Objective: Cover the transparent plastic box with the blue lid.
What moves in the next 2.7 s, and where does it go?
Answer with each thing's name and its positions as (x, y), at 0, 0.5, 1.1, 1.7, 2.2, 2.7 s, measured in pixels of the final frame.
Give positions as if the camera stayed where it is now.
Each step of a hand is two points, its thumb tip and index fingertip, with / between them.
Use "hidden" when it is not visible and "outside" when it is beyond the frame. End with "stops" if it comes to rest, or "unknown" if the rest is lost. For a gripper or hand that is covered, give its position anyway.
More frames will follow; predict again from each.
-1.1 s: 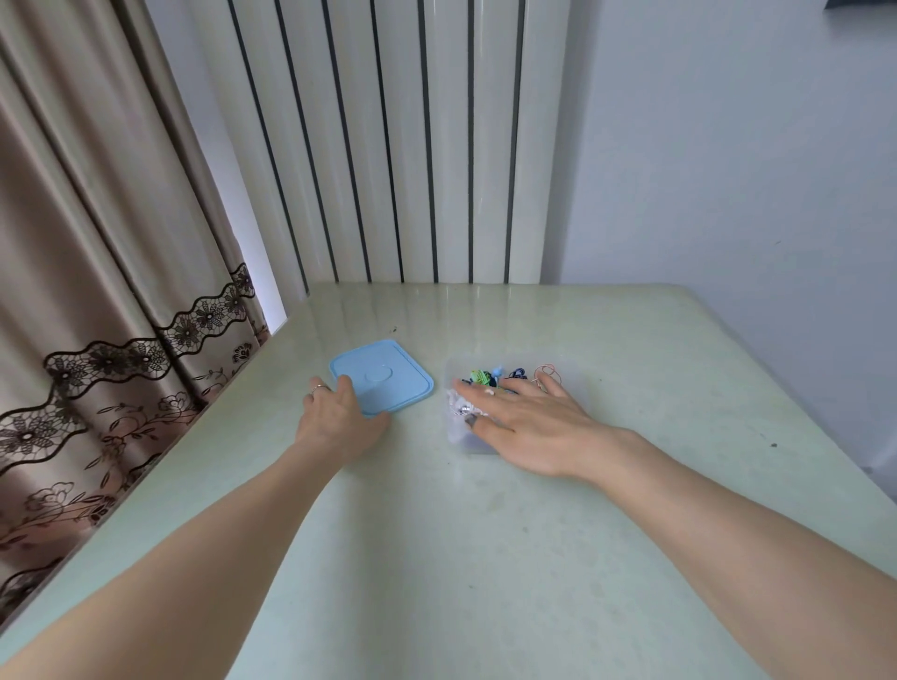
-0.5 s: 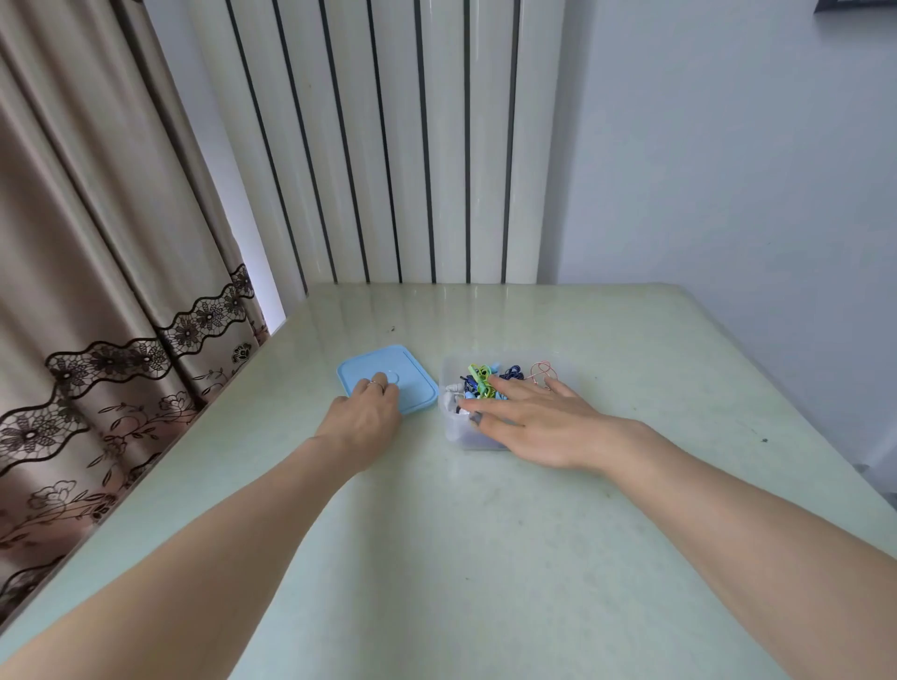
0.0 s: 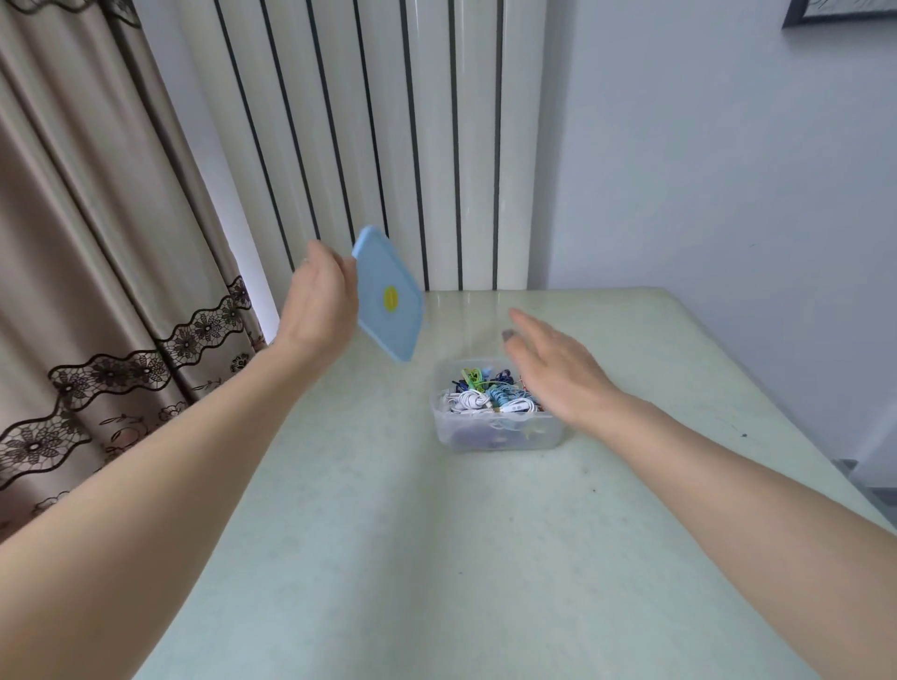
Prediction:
blue plastic lid: (388, 296) (503, 359) (494, 383) stops
left hand: (339, 251)/(337, 274) (428, 353)/(432, 355) (433, 371)/(427, 374) (424, 387)/(429, 387) (442, 376)/(433, 374) (454, 374)/(445, 365)
right hand: (507, 333)/(510, 306) (554, 332)/(550, 332) (542, 361)/(551, 349) (548, 363)/(550, 353) (542, 370)/(550, 360) (540, 366)/(548, 360)

